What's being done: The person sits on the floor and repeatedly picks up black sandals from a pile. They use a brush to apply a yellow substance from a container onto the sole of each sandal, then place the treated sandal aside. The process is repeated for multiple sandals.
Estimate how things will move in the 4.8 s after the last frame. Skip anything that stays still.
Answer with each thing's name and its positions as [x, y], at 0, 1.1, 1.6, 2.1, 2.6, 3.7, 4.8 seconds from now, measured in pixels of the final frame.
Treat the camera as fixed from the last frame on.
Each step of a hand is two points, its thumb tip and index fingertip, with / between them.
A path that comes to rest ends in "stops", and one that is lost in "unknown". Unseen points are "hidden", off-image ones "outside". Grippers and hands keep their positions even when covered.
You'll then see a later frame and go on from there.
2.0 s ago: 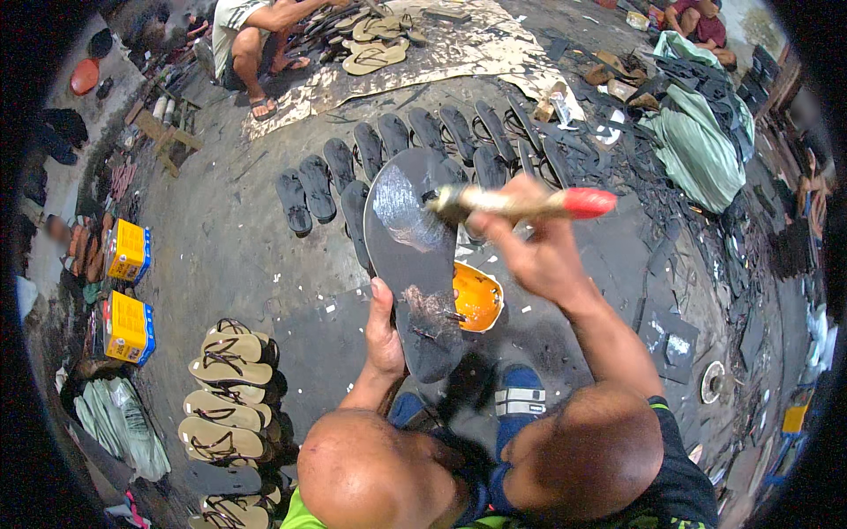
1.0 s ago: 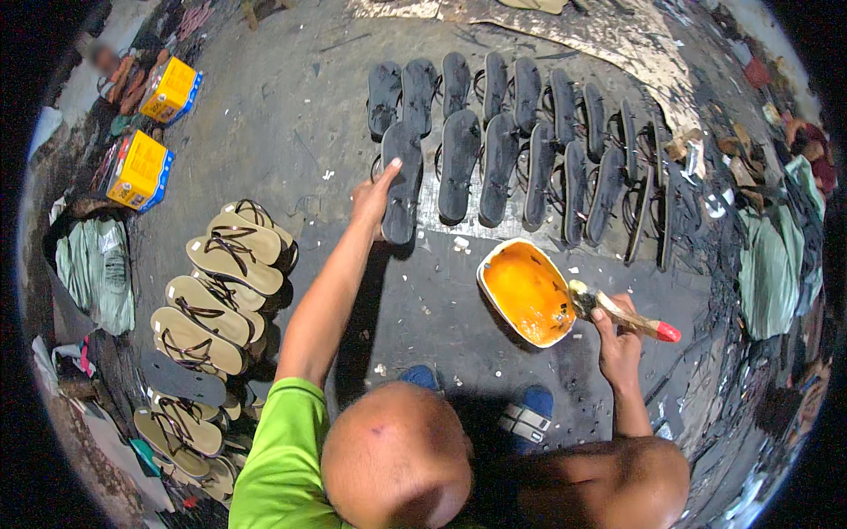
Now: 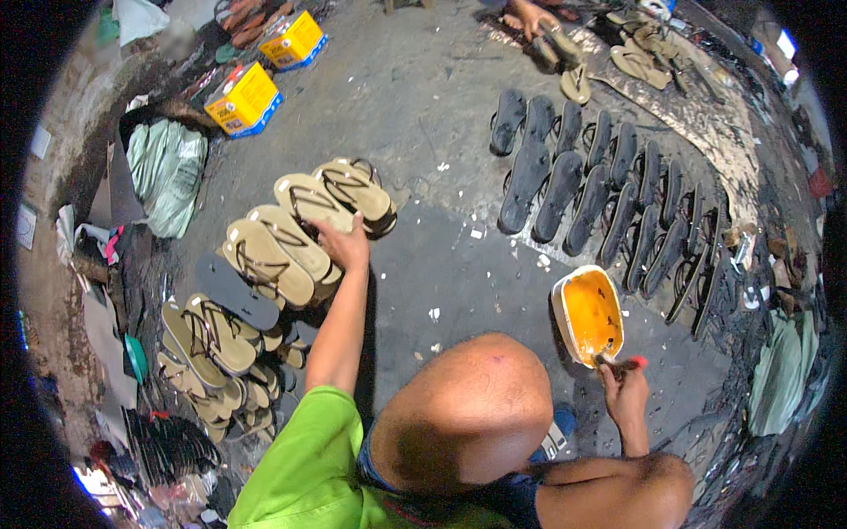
wooden brush with red tip: [618, 364] [677, 309] [682, 332] [711, 316] [700, 319] [594, 367] [639, 367]
black-soled tan sandal: [315, 204] [594, 200] [632, 235] [641, 275] [622, 276] [567, 227] [512, 190]
left hand: [364, 217]/[312, 221] [574, 181]/[598, 195] [608, 227]/[636, 236] [624, 289]/[634, 278] [605, 281]/[624, 288] [549, 189]/[586, 212] [367, 226]/[347, 208]
right hand: [613, 371]/[618, 370] [657, 302]/[646, 293] [649, 300]/[655, 291] [690, 289]/[695, 286] [679, 292]/[678, 283] [575, 362]/[584, 349] [619, 361]/[625, 361]

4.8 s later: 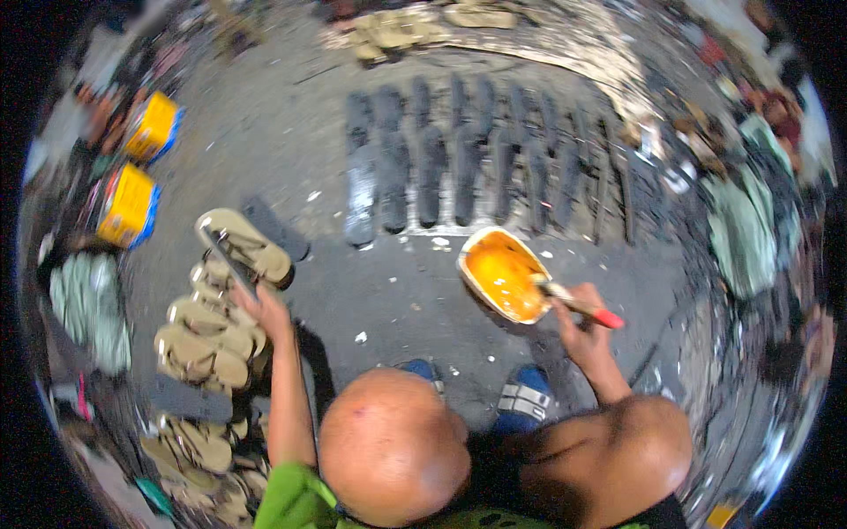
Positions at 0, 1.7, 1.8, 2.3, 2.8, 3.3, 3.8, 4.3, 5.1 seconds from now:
wooden brush with red tip: [576, 302] [580, 240] [584, 280] [565, 261] [601, 235] [642, 220] [564, 255] [620, 277] [546, 278]
black-soled tan sandal: [230, 261] [499, 178] [510, 193] [492, 185] [514, 223] [529, 248] [519, 258] [384, 226] [327, 137]
left hand: [260, 286]/[237, 278] [447, 191]/[499, 185] [451, 206]/[502, 197] [449, 229]/[494, 207] [471, 254]/[502, 241] [459, 243]/[513, 241] [455, 236]/[504, 238] [352, 238]/[397, 235] [302, 137]/[319, 146]
right hand: [551, 305]/[558, 302] [545, 246]/[546, 234] [537, 266]/[546, 247] [539, 258]/[543, 252] [572, 213]/[572, 209] [584, 215]/[591, 203] [525, 268]/[526, 243] [587, 280]/[587, 265] [528, 283]/[533, 268]

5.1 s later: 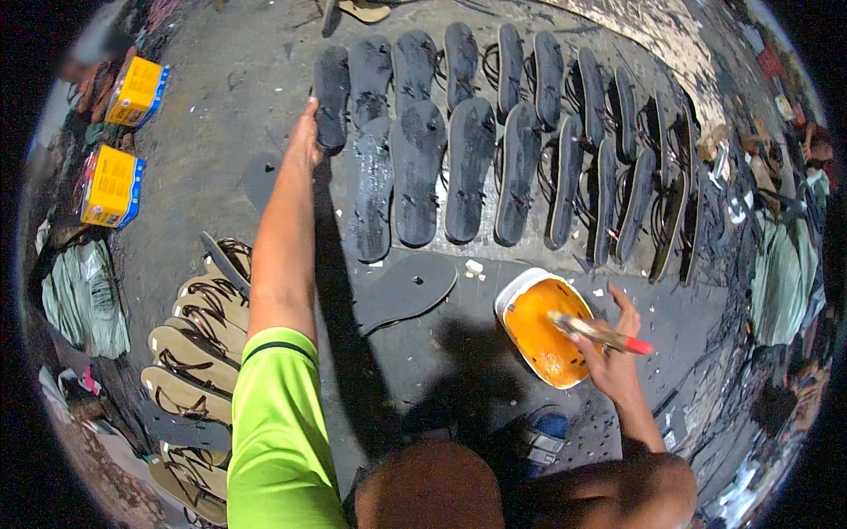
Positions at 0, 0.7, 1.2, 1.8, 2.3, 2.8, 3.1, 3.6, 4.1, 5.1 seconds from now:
wooden brush with red tip: [598, 333] [633, 378] [609, 383] [594, 390] [657, 410] [655, 412] [653, 429] [718, 466] [754, 417] [559, 474]
black-soled tan sandal: [401, 292] [380, 288] [422, 339] [434, 328] [612, 307] [640, 377] [639, 383] [636, 362] [625, 404] [458, 343]
left hand: [299, 97]/[323, 107] [366, 340]/[336, 295] [400, 383]/[383, 364] [444, 364]/[425, 322] [571, 341]/[622, 271] [571, 423]/[648, 318] [583, 428]/[650, 313] [569, 439]/[616, 334] [583, 430]/[612, 363] [371, 291]/[486, 276]
right hand: [577, 335]/[586, 315] [604, 377]/[611, 370] [594, 385]/[598, 378] [590, 395]/[595, 382] [624, 422]/[614, 380] [623, 417]/[629, 403] [598, 457]/[607, 436] [692, 458]/[716, 436] [718, 422]/[733, 414] [533, 474]/[535, 465]

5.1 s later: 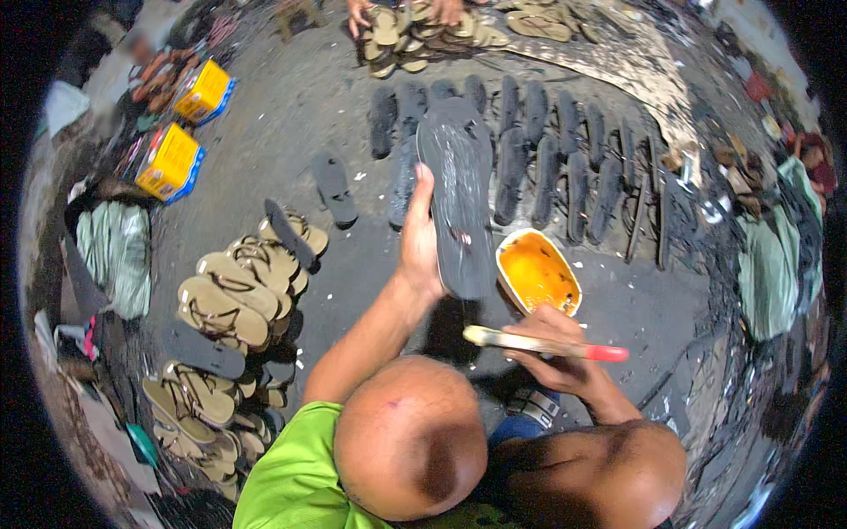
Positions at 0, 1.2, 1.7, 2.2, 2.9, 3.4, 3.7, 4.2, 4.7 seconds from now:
wooden brush with red tip: [543, 345] [579, 311] [578, 325] [612, 258] [579, 300] [635, 258] [630, 271] [648, 245] [628, 286]
black-soled tan sandal: [458, 196] [370, 190] stops
black-soled tan sandal: [335, 190] [312, 228] [424, 297] [506, 180] [506, 186] [529, 225] [532, 237] [535, 275] [463, 177]
left hand: [417, 169]/[474, 173] [334, 276]/[321, 268] [434, 326]/[416, 296] [489, 168]/[525, 169] [492, 184]/[537, 188] [517, 249]/[539, 252] [511, 237]/[551, 242] [505, 233]/[551, 248] [448, 165]/[484, 162]
right hand: [520, 348]/[520, 330] [579, 320]/[583, 314] [565, 332]/[572, 328] [577, 257]/[569, 248] [550, 308]/[552, 292] [610, 237]/[611, 228] [606, 255]/[617, 250] [597, 240]/[604, 233] [598, 280]/[590, 279]

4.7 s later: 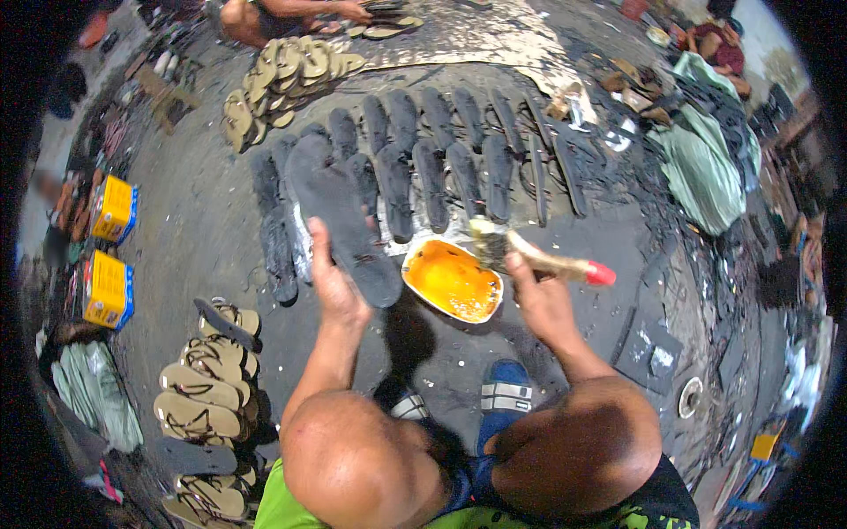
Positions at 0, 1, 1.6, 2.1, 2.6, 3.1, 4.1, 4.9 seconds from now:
wooden brush with red tip: [540, 258] [558, 118] [502, 228] [518, 254] [526, 308] [442, 193] [489, 226] [535, 172]
black-soled tan sandal: [340, 220] [533, 97] [522, 112] stops
black-soled tan sandal: [226, 324] [226, 324] [208, 330] [330, 345] [302, 307] [332, 151] [339, 203] [382, 227]
left hand: [312, 220]/[349, 200] [265, 265]/[255, 264] [238, 331]/[217, 333] [347, 372]/[324, 357] [303, 335]/[302, 322] [299, 169]/[349, 148] [310, 241]/[358, 206] [347, 260]/[399, 236]
right hand: [503, 266]/[501, 266] [536, 118]/[566, 118] [500, 238]/[507, 230] [492, 272]/[498, 260] [514, 318]/[522, 312] [407, 210]/[403, 199] [445, 230]/[453, 224] [475, 153]/[476, 155]

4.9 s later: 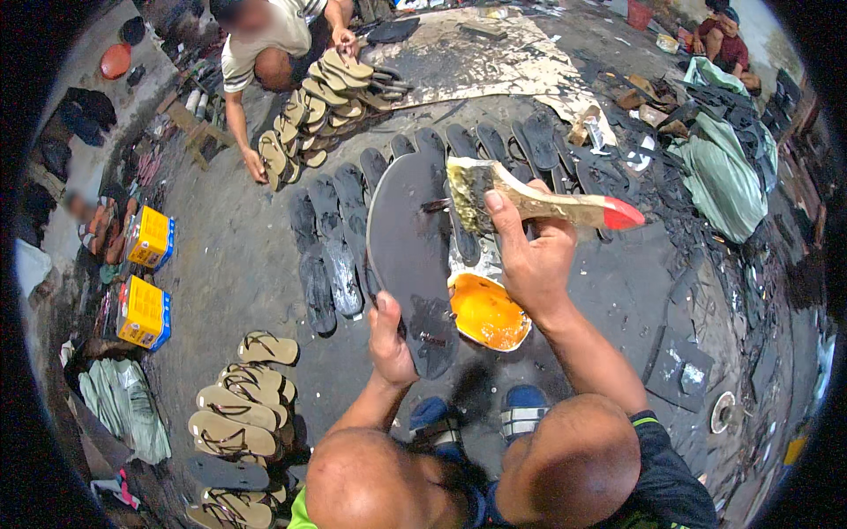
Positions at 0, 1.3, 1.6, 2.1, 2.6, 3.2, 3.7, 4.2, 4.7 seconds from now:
wooden brush with red tip: [543, 205] [491, 260] [485, 185] [523, 180] [494, 295] [548, 338] [490, 243] [492, 239] [488, 287]
black-soled tan sandal: [412, 262] [403, 216] [438, 150] [509, 141] stops
black-soled tan sandal: [269, 349] [269, 349] [269, 349] [265, 352] [259, 346] [400, 353] [342, 221] [371, 228] [370, 235]
left hand: [379, 293]/[426, 270] [379, 223]/[396, 216] [386, 247]/[399, 244] [282, 340]/[251, 353] [280, 333]/[259, 340] [412, 385]/[390, 360] [316, 234]/[358, 213] [342, 244]/[392, 220] [350, 256]/[387, 227]
right hand: [487, 193]/[489, 194] [465, 274]/[478, 240] [451, 195]/[485, 173] [518, 186]/[523, 183] [493, 298]/[500, 288] [544, 346]/[554, 342] [465, 254]/[460, 243] [450, 252]/[451, 241] [443, 309]/[445, 297]

